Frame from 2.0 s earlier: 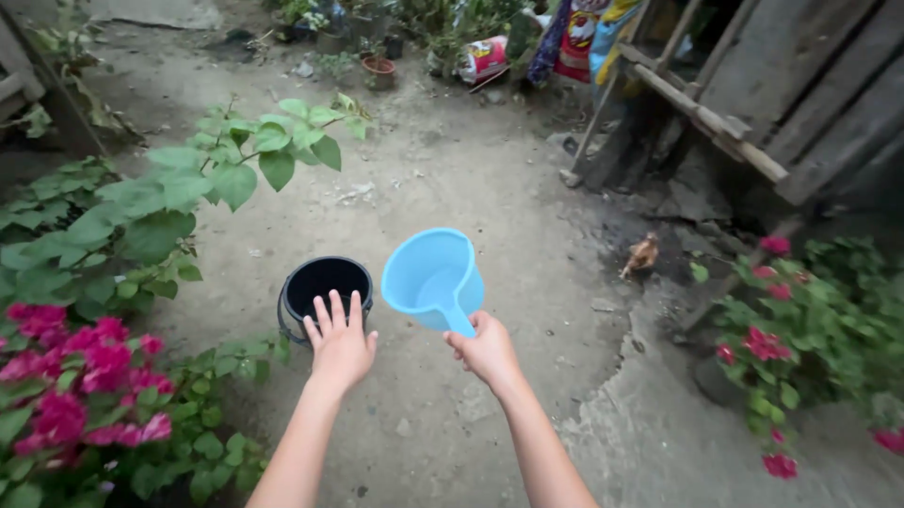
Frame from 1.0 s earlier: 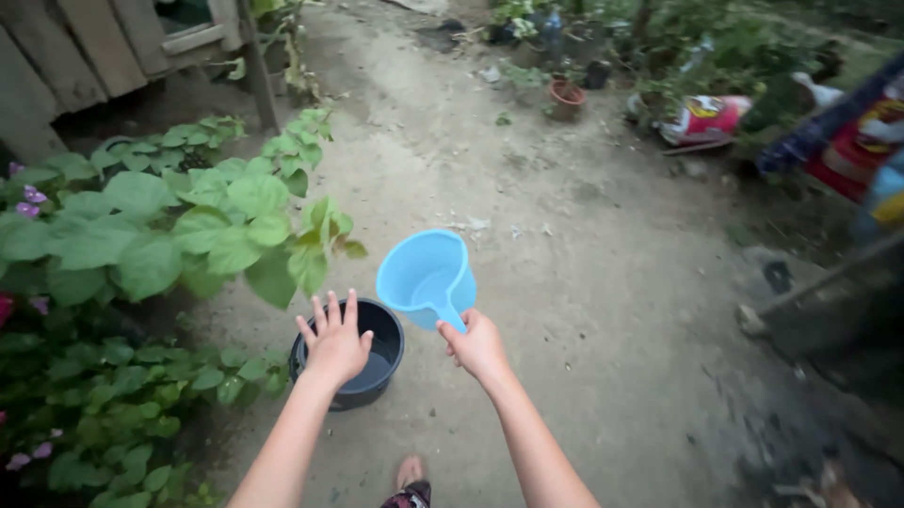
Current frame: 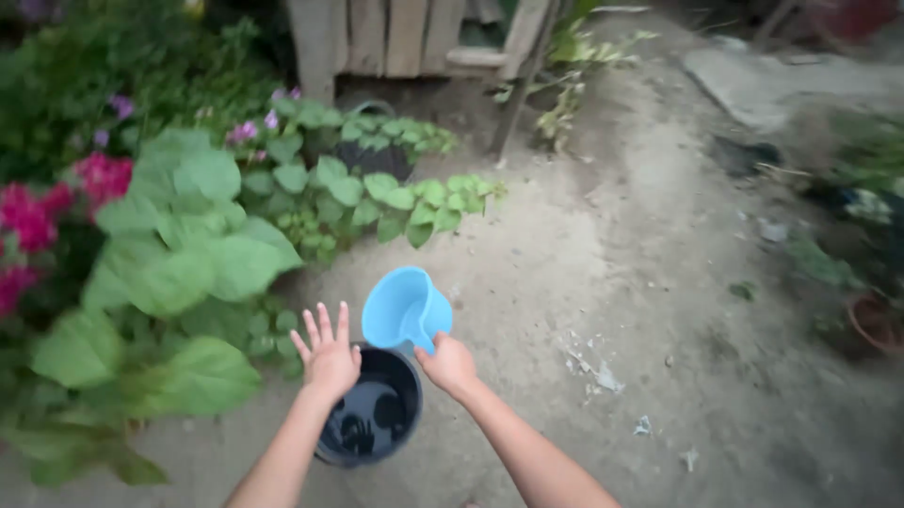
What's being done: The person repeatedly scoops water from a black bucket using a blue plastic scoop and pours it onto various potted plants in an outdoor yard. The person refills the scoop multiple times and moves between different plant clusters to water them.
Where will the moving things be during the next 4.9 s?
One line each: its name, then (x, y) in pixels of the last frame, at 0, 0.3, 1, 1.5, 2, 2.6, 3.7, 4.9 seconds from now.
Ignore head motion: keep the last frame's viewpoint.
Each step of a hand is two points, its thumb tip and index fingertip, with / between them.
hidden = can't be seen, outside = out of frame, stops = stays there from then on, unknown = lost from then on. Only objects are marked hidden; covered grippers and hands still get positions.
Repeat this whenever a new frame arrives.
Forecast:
blue plastic scoop: (407, 310) (395, 318) (370, 373) (365, 403) (358, 414) (358, 409) (412, 395) outside
left hand: (356, 351)/(344, 304) (346, 372)/(320, 332) (324, 430)/(294, 398) (324, 436)/(297, 408) (322, 433)/(299, 407) (333, 421)/(310, 391) (376, 455)/(323, 418) outside
right hand: (415, 350)/(435, 351) (411, 354)/(428, 351) (389, 404)/(397, 392) (377, 427)/(381, 426) (364, 434)/(369, 437) (374, 425)/(386, 420) (430, 432)/(457, 424) outside

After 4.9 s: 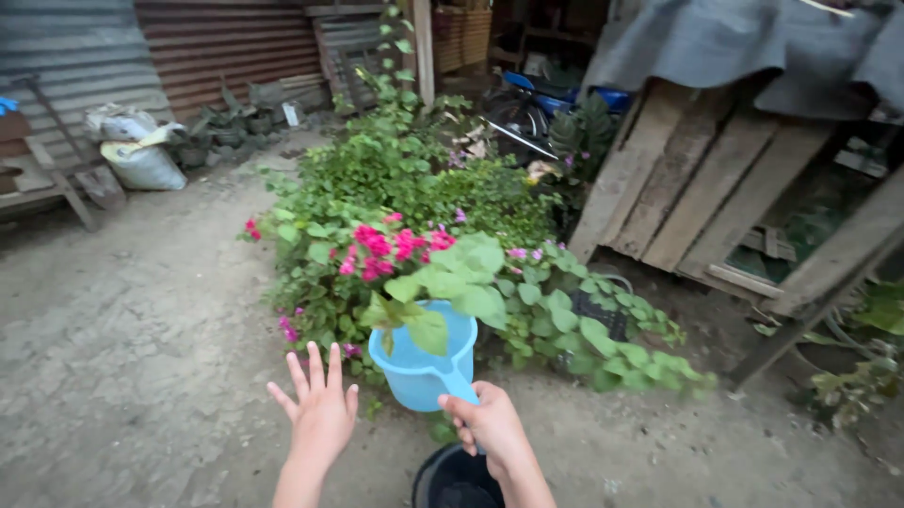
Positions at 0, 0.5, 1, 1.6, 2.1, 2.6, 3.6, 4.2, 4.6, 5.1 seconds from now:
blue plastic scoop: (424, 361) (362, 325) (353, 278) (375, 217) (378, 193) (399, 195) (424, 189) (431, 188) (426, 184) (420, 181)
left hand: (354, 389)/(334, 347) (299, 333)/(284, 304) (306, 292)/(293, 265) (327, 239)/(318, 214) (341, 212)/(337, 192) (358, 202)/(358, 184) (391, 200)/(393, 186) (404, 196)/(410, 184) stops
right hand: (441, 398)/(462, 404) (368, 353)/(389, 364) (360, 302)/(377, 310) (377, 240)/(388, 246) (378, 213)/(385, 220) (394, 214)/(399, 218) (417, 208)/(421, 212) (419, 206)/(423, 211) (412, 201)/(415, 205) (407, 197)/(411, 202)

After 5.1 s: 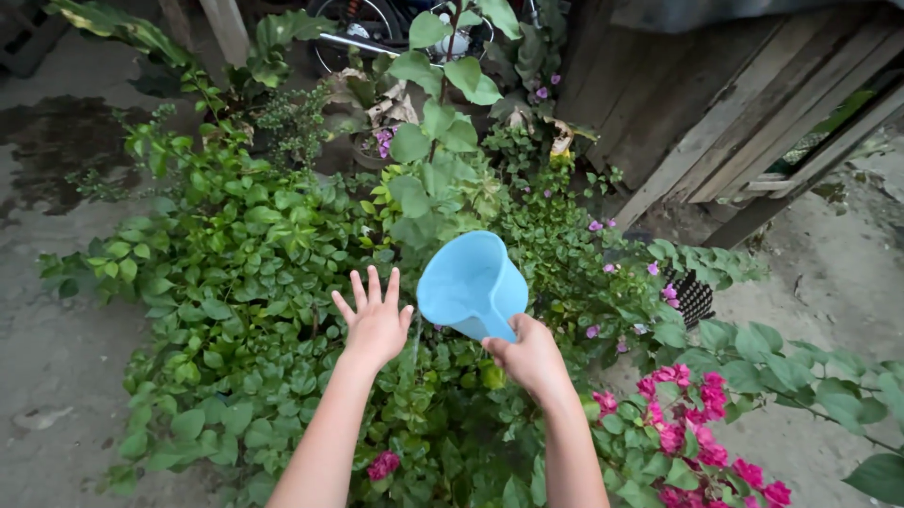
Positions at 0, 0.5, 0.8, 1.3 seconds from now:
blue plastic scoop: (473, 285) (478, 282) (482, 275) (454, 277)
left hand: (410, 310)/(395, 273) (415, 305)/(400, 269) (415, 304)/(400, 268) (390, 309)/(373, 274)
right hand: (490, 344)/(497, 345) (493, 341)/(500, 342) (496, 330)/(504, 334) (471, 332)/(480, 333)

